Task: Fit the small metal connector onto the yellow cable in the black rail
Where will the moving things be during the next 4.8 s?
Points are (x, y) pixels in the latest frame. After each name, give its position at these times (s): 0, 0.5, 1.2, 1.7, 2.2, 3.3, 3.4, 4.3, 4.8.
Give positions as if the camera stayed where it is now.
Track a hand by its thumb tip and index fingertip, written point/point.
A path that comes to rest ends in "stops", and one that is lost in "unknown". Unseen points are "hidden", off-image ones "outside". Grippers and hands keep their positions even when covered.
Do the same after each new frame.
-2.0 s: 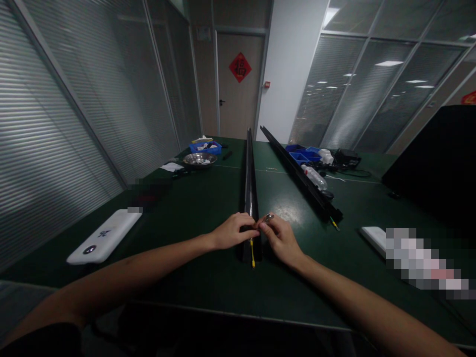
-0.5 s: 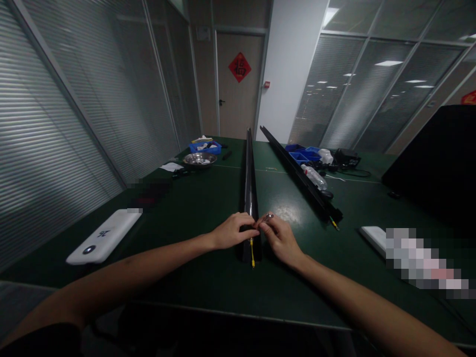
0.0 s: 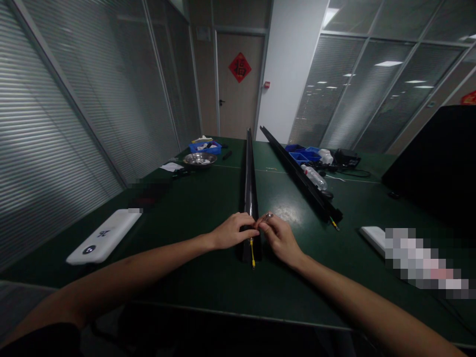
right hand: (261, 223)/(257, 230) (261, 223)/(256, 229) (260, 223)/(254, 225) (272, 216)/(268, 213) (274, 215)/(268, 215) (274, 215)/(268, 216) (275, 215)/(268, 216) (271, 216)/(265, 214) (271, 216)/(264, 212)

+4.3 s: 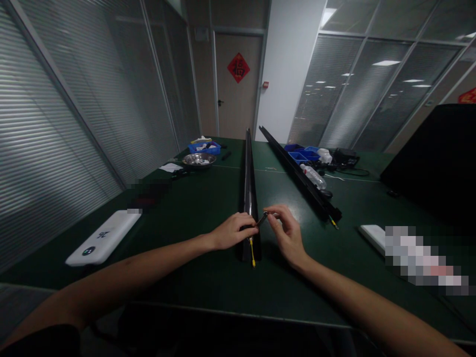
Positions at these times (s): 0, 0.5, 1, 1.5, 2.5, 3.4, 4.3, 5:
right hand: (271, 216)/(265, 213) (271, 215)/(264, 212) (271, 216)/(264, 213) (270, 216)/(263, 213) (271, 217)/(263, 214) (270, 217)/(263, 214) (265, 219)/(261, 216) (260, 222)/(260, 226)

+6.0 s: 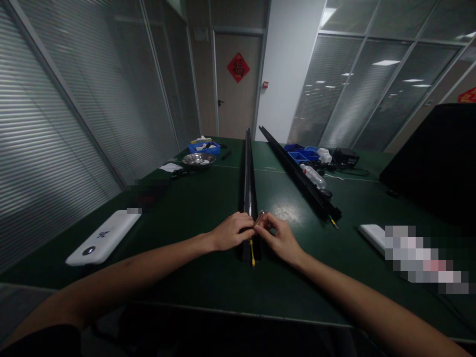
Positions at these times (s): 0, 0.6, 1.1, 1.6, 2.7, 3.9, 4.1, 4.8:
right hand: (256, 227)/(259, 231) (262, 222)/(265, 230) (267, 226)/(269, 232) (269, 227)/(270, 231) (265, 224)/(263, 224) (274, 226)/(265, 221) (275, 232)/(264, 224) (260, 222)/(255, 227)

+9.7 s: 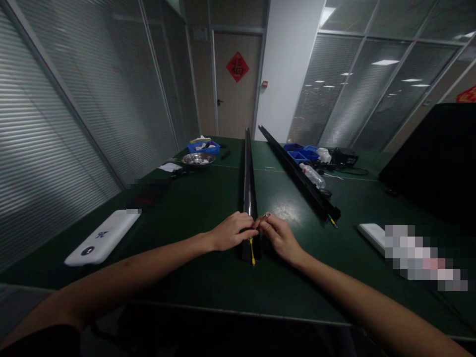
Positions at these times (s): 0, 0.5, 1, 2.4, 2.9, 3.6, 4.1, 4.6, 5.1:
left hand: (260, 233)/(255, 236) (260, 233)/(254, 236) (258, 228)/(256, 235) (247, 232)/(253, 237) (248, 231)/(250, 238) (251, 228)/(251, 236) (253, 231)/(256, 235) stops

